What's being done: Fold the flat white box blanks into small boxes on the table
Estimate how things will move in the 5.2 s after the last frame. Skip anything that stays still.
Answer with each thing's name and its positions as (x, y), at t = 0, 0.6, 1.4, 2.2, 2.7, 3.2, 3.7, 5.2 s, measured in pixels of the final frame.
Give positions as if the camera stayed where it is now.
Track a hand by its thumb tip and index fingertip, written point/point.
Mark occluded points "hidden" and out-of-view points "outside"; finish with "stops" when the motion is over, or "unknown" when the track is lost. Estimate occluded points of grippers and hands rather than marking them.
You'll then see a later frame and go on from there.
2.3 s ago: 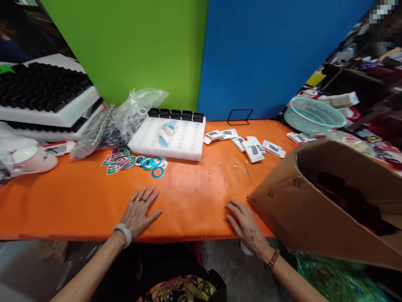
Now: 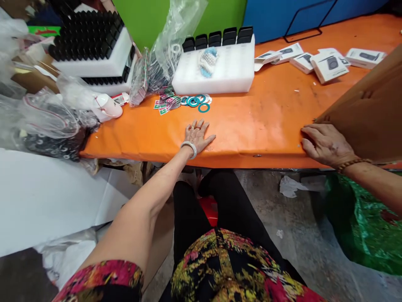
right hand: (301, 139)/(297, 133) (303, 139)/(300, 138) (303, 139)/(300, 137) (304, 138)/(299, 137) (304, 138)/(300, 135) (305, 138)/(300, 135) (305, 138)/(299, 135) (308, 133)/(303, 136)

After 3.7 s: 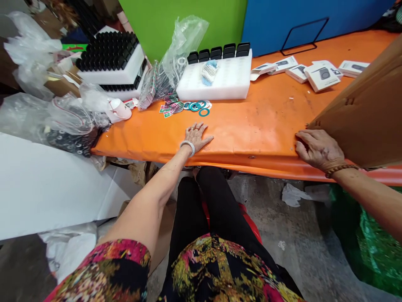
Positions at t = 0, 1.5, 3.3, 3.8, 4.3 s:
left hand: (212, 137)/(207, 127) (209, 133)/(205, 123) (208, 130)/(204, 121) unknown
right hand: (297, 141)/(292, 139) (299, 136)/(295, 139) (300, 136)/(298, 137) (306, 137)/(307, 141) outside

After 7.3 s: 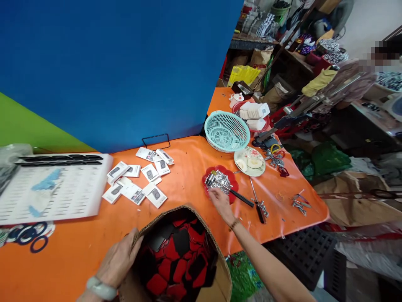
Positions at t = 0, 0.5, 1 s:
red plate with metal parts and a hammer: (219, 183) (220, 184) (208, 160)
right hand: (207, 192)/(207, 193) (222, 196)/(224, 197) (210, 169)/(209, 169)

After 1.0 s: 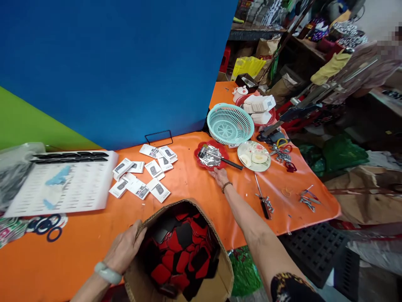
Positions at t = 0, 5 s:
open cardboard box of red and black pieces: (179, 252) (217, 192)
left hand: (145, 228)/(144, 227) (171, 212)/(176, 215)

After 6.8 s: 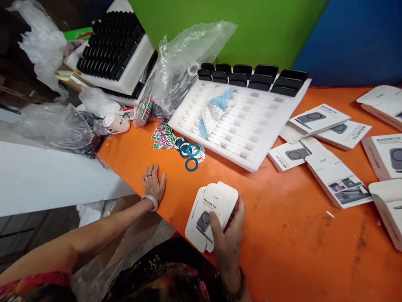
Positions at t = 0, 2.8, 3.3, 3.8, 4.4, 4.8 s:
red plastic stool: hidden hidden hidden (203, 246) outside hidden
left hand: (164, 174)/(158, 165) (166, 174)/(158, 166) (165, 174)/(157, 165) (164, 175)/(157, 165) (164, 175)/(157, 165) (155, 182)/(152, 169)

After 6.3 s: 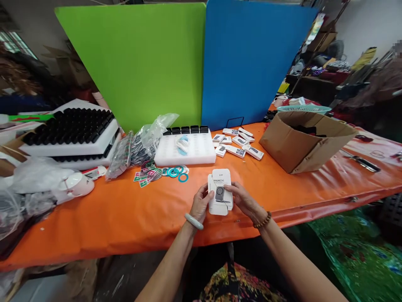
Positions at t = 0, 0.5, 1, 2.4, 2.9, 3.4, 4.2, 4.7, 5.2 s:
stack of flat white box blanks: (220, 192) (224, 183) (226, 197) (239, 226) (231, 240) (240, 239) (216, 200) (232, 209) (226, 199)
left hand: (215, 191)/(213, 182) (226, 198)/(212, 169) unknown
right hand: (225, 186)/(223, 184) (235, 192)/(231, 171) (227, 202)/(228, 179) (252, 218)/(249, 209) (273, 213)/(264, 206) (294, 243)/(279, 232) (291, 264)/(292, 269) (275, 211)/(271, 193) (238, 200)/(238, 188)

